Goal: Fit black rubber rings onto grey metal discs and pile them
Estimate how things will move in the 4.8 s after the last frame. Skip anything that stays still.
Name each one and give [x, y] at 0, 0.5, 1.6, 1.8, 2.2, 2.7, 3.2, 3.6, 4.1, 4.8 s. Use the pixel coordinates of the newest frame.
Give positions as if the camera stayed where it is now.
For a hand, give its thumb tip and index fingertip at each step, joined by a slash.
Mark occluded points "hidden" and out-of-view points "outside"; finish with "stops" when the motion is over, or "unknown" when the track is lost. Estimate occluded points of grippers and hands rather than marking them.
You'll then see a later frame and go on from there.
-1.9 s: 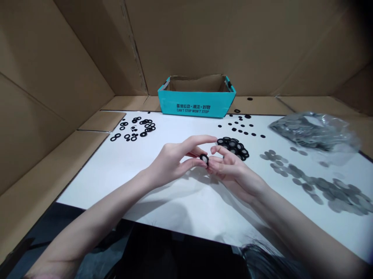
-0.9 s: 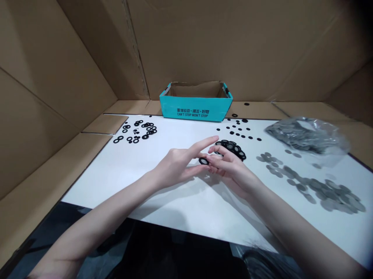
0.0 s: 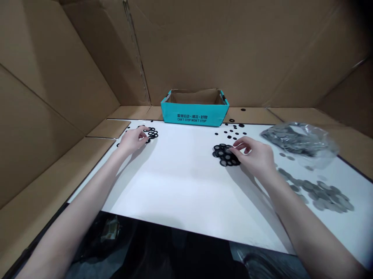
black rubber ring: hidden [148, 136] [156, 133] [172, 136] [192, 153] [192, 155] [203, 159] stops
grey metal disc: hidden hidden [263, 157] [251, 153] [253, 149] [270, 156] [225, 160] [211, 152] [203, 160] [202, 163]
left hand: [146, 137]/[148, 131] [146, 140]/[149, 134] [156, 133]/[157, 132] [174, 137]/[173, 135] [193, 153]/[194, 151] [191, 154]/[193, 153] [205, 162]/[203, 155] [207, 166]/[206, 157] [204, 159]/[202, 151] [205, 161]/[203, 149]
right hand: [231, 148]/[234, 148] [281, 160]/[277, 151] [263, 154]/[266, 151] [248, 153]/[255, 145] [249, 148]/[258, 140] [265, 156]/[282, 147] [224, 162]/[232, 146] [202, 162]/[211, 147] [201, 162]/[207, 152] [204, 163]/[208, 153]

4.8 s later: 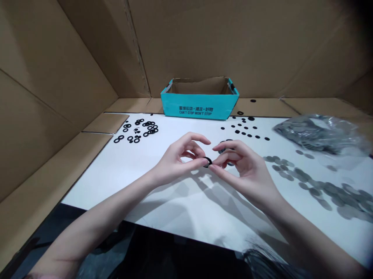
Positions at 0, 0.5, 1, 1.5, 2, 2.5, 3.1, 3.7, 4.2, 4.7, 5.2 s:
black rubber ring: [207, 161] [207, 165] [208, 166] [208, 169] [207, 172] [207, 173] [209, 160] [208, 160] [207, 161] [207, 163] [206, 164]
grey metal disc: [207, 164] [207, 166] [207, 167] [207, 170] [206, 173] [206, 174] [209, 162] [209, 163] [208, 162] [208, 165] [207, 166]
left hand: [210, 162]/[208, 147] [212, 159]/[208, 151] [213, 165]/[208, 152] [211, 170]/[208, 161] [212, 174]/[207, 162] [212, 175]/[208, 163] [213, 163]/[206, 148] [215, 164]/[206, 150] [208, 164]/[212, 151] [212, 167]/[210, 154] [210, 170]/[211, 155]
right hand: [209, 164]/[214, 152] [208, 166]/[215, 152] [208, 169]/[217, 153] [210, 170]/[223, 158] [209, 170]/[225, 162] [207, 172]/[226, 164] [212, 162]/[231, 158] [213, 160]/[236, 161] [209, 161]/[227, 157] [212, 163]/[238, 165] [213, 164]/[228, 161]

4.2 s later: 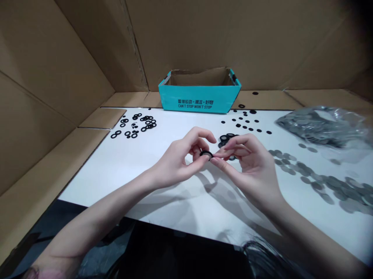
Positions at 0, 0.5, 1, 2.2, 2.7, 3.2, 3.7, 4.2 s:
black rubber ring: [206, 155] [206, 157] [205, 159] [205, 162] [206, 163] [205, 160] [212, 159] [209, 159]
grey metal disc: [207, 157] [207, 159] [206, 160] [206, 164] [207, 164] [206, 163] [212, 160] [209, 159]
left hand: [207, 158]/[212, 145] [212, 161]/[209, 147] [210, 164]/[211, 149] [207, 167]/[211, 153] [207, 169]/[214, 159] [207, 165]/[216, 153] [218, 172]/[226, 146] [217, 172]/[229, 143]
right hand: [208, 155]/[227, 151] [211, 158]/[239, 159] [213, 158]/[229, 155] [211, 163]/[230, 161] [210, 161]/[231, 162] [211, 160]/[224, 159] [216, 156]/[226, 151] [219, 148]/[224, 150]

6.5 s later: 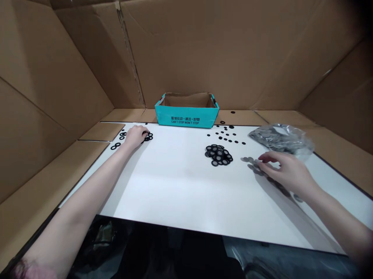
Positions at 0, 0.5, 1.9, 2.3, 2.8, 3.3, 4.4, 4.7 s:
black rubber ring: hidden [144, 131] [198, 161] [195, 161] [195, 159] [195, 159] [193, 164] [195, 164]
grey metal disc: [257, 163] [252, 159] [201, 156] [196, 159] [195, 158] [196, 159] [194, 166] [195, 165]
left hand: [147, 134]/[150, 135] [146, 130]/[145, 131] [199, 164]/[199, 153] [198, 163]/[196, 150] [197, 161]/[196, 149] [196, 160]/[195, 150] [194, 167]/[199, 156] [195, 168]/[197, 157]
right hand: [258, 163]/[260, 163] [252, 161]/[252, 160] [199, 157]/[208, 150] [196, 158]/[201, 158] [200, 158]/[197, 159] [197, 161]/[201, 154] [196, 165]/[201, 155] [197, 164]/[211, 159]

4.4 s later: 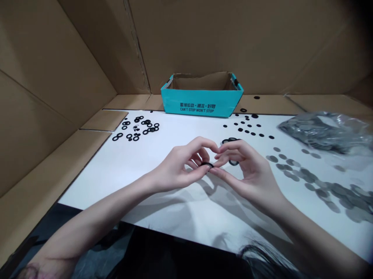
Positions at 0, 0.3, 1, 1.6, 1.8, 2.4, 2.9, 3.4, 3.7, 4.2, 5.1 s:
black rubber ring: [207, 166] [210, 166] [206, 170] [207, 168] [204, 171] [206, 170] [205, 170] [214, 168] [213, 163] [209, 163] [214, 169]
left hand: [208, 169]/[217, 156] [210, 171]/[213, 157] [208, 175]/[213, 162] [210, 171]/[210, 161] [205, 177]/[209, 168] [206, 176]/[209, 166] [206, 175]/[212, 169] [219, 182]/[224, 158] [215, 171]/[216, 150] [213, 167]/[213, 152] [220, 178]/[237, 168]
right hand: [210, 166]/[218, 154] [213, 166]/[234, 161] [212, 167]/[230, 163] [213, 166]/[224, 159] [212, 170]/[224, 167] [212, 170]/[227, 164] [213, 169]/[229, 163] [217, 162]/[223, 155] [218, 159]/[228, 154] [212, 161]/[230, 159] [217, 168]/[222, 158]

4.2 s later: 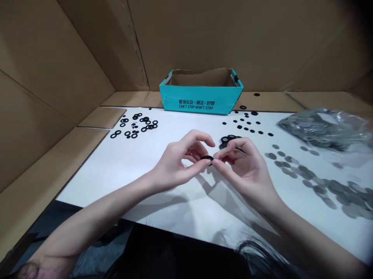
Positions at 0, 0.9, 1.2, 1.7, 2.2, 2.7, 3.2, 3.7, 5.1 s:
black rubber ring: [207, 160] [212, 165] [213, 169] [212, 169] [213, 170] [216, 170] [215, 167] [243, 144] hidden
grey metal disc: [208, 161] [213, 165] [213, 169] [212, 168] [213, 170] [216, 170] [215, 167] [243, 144] hidden
left hand: [211, 163]/[211, 149] [218, 175]/[235, 164] [223, 184]/[236, 169] [219, 173]/[231, 163] [221, 178]/[232, 165] [222, 178]/[236, 166] [226, 183]/[233, 152] [167, 126]/[161, 100] [144, 119]/[146, 114]
right hand: [210, 158]/[228, 156] [214, 164]/[220, 155] [214, 166]/[220, 156] [216, 168]/[222, 153] [216, 166]/[220, 150] [219, 168]/[217, 151] [220, 163]/[208, 155] [242, 144]/[245, 141] [285, 161]/[278, 157]

